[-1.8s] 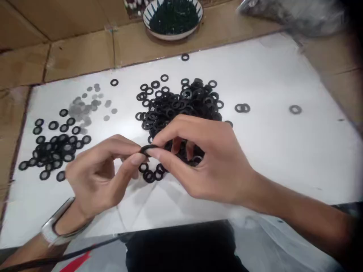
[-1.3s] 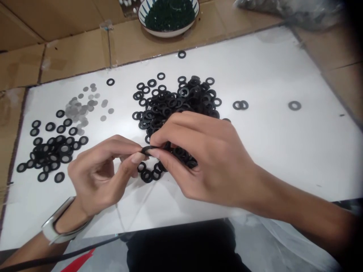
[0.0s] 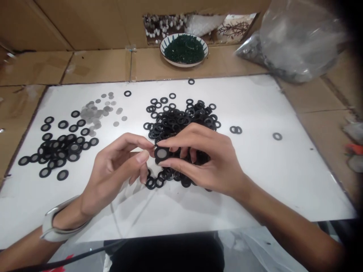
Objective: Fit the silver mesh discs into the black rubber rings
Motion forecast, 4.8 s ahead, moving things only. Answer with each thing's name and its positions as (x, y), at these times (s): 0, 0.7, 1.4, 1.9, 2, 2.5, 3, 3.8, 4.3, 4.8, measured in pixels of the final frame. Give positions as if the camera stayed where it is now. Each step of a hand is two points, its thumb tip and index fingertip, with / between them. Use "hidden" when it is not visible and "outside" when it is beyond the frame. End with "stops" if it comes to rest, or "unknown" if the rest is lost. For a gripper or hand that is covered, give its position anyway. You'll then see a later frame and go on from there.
black rubber ring with mesh insert: (162, 153) (153, 165) (110, 117) (70, 127) hidden hidden hidden hidden hidden hidden
black rubber ring: hidden hidden hidden hidden hidden (146, 129) (112, 104) (109, 115) (148, 136) hidden
silver mesh disc: hidden hidden hidden hidden hidden hidden hidden (113, 93) (158, 132) (131, 128)
left hand: (144, 154)/(151, 149) (155, 165)/(148, 150) (111, 127)/(106, 115) (77, 126)/(67, 123) (85, 122)/(82, 120) (145, 143)/(145, 122) (120, 122)/(112, 104) (102, 113)/(113, 108) (144, 136)/(145, 135) (166, 175)/(170, 174)
right hand: (163, 164)/(159, 148) (159, 170)/(153, 160) (167, 150)/(166, 140) (167, 145)/(166, 144) (164, 146)/(167, 144) (151, 133)/(154, 135) (106, 111)/(112, 109) (102, 95)/(109, 92) (155, 131)/(160, 132) (135, 127)/(129, 128)

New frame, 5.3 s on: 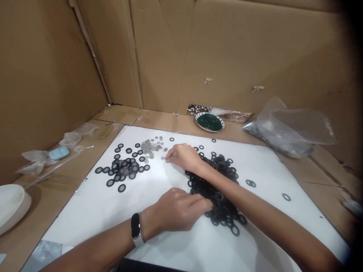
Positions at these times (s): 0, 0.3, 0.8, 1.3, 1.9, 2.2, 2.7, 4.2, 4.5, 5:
black rubber ring: hidden hidden hidden (194, 175) (196, 179) (201, 185) (204, 187) stops
silver mesh disc: (167, 160) (167, 159) (168, 158) (204, 162) (209, 184) (207, 186) (204, 187) stops
left hand: (199, 203)/(207, 207) (203, 204)/(207, 205) (204, 203)/(207, 202) (195, 176)/(193, 178) (197, 180)/(191, 180) (198, 186)/(194, 185) (201, 190)/(197, 187) (201, 187)/(198, 187) (201, 184)/(197, 186) (200, 188)/(198, 188)
right hand: (170, 159)/(166, 161) (170, 158)/(166, 158) (171, 155)/(168, 157) (204, 161)/(202, 160) (210, 187)/(212, 187) (207, 189)/(210, 187) (205, 190)/(206, 188) (210, 191)/(206, 190) (207, 191)/(206, 191) (206, 193)/(205, 192)

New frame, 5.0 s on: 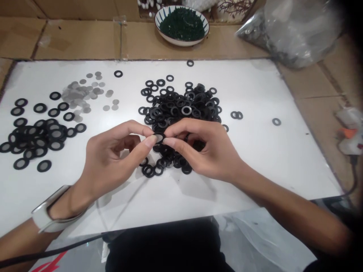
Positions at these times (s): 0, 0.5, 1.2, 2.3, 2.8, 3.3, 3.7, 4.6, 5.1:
black rubber ring: (159, 138) (158, 137) (158, 138) (161, 144) (162, 142) (166, 146) (168, 146) (160, 141) (167, 147)
silver mesh disc: (159, 138) (158, 137) (158, 138) (161, 144) (162, 142) (166, 147) (167, 147) (160, 141) (167, 148)
left hand: (154, 138)/(153, 139) (151, 141)/(152, 139) (152, 142)/(152, 143) (155, 143)/(155, 144) (157, 143)/(158, 143) (160, 150)/(162, 145) (164, 149)/(162, 148) (155, 142)/(153, 141) (162, 151)/(160, 151)
right hand: (163, 143)/(163, 142) (164, 140)/(165, 140) (163, 141)/(164, 141) (166, 147)/(169, 147) (168, 148)/(170, 150) (171, 149)/(170, 152) (172, 147)/(170, 149) (160, 148)/(170, 146) (172, 151)/(172, 154)

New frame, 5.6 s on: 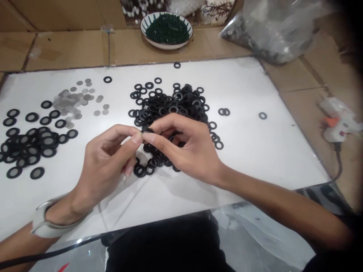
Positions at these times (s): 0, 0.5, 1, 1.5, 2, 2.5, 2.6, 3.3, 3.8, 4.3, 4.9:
black rubber ring: (147, 134) (149, 137) (151, 137) (150, 136) (151, 139) (144, 139) (144, 140) (143, 144) (145, 142) (149, 144) (149, 143)
silver mesh disc: (146, 135) (149, 139) (151, 139) (149, 137) (150, 141) (145, 139) (145, 141) (143, 144) (145, 143) (149, 145) (149, 144)
left hand: (141, 135)/(142, 139) (142, 141)/(142, 142) (142, 140)/(143, 140) (142, 140)/(144, 143) (144, 141)/(144, 143) (138, 140)/(139, 140) (139, 140)/(140, 141) (140, 144)/(141, 144) (139, 143)/(140, 144) (142, 145)/(144, 144) (143, 146)/(143, 144)
right hand: (141, 138)/(151, 134) (146, 145)/(156, 145) (152, 139)/(157, 143) (148, 142)/(155, 142) (150, 143)/(153, 143) (151, 145)/(150, 142) (151, 144)/(150, 143) (149, 150)/(150, 149) (146, 155)/(152, 148) (148, 148)/(153, 148) (154, 145)/(156, 148)

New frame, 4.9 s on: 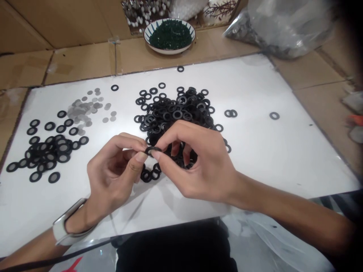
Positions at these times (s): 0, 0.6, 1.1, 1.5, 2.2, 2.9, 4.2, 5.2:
black rubber ring: (153, 151) (154, 150) (154, 152) (159, 160) (161, 154) (155, 152) (156, 145) (156, 146)
silver mesh disc: (153, 153) (154, 152) (157, 158) (159, 162) (160, 156) (155, 152) (156, 146) (156, 146)
left hand: (147, 154)/(147, 152) (148, 153)/(149, 153) (149, 154)/(149, 153) (148, 163)/(152, 159) (151, 159)/(154, 158) (145, 153)/(148, 155) (150, 152)/(154, 154) (148, 150)/(148, 152)
right hand: (158, 153)/(160, 156) (160, 153)/(162, 161) (164, 152)/(162, 158) (165, 162)/(166, 165) (162, 158)/(167, 161) (151, 166)/(157, 157) (150, 155)/(159, 151) (154, 151)/(159, 153)

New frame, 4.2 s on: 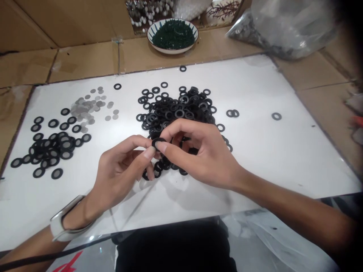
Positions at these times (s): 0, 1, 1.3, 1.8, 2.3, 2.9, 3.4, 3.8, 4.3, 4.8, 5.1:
black rubber ring: (159, 144) (158, 144) (159, 144) (159, 149) (158, 151) (158, 157) (157, 148) stops
silver mesh disc: (158, 144) (158, 145) (159, 145) (159, 149) (158, 152) (158, 157) (157, 150) stops
left hand: (152, 151)/(156, 153) (150, 148)/(151, 150) (152, 148)/(152, 149) (151, 148)/(152, 151) (157, 162)/(159, 141) (154, 161)/(164, 146) (153, 153)/(154, 143) (153, 151)/(154, 150) (153, 152)/(155, 151) (153, 153)/(155, 150) (152, 152)/(155, 153)
right hand: (152, 154)/(162, 149) (157, 149)/(161, 151) (159, 146)/(162, 149) (159, 154)/(164, 150) (159, 158)/(164, 155) (159, 159)/(160, 158) (157, 154)/(163, 153) stops

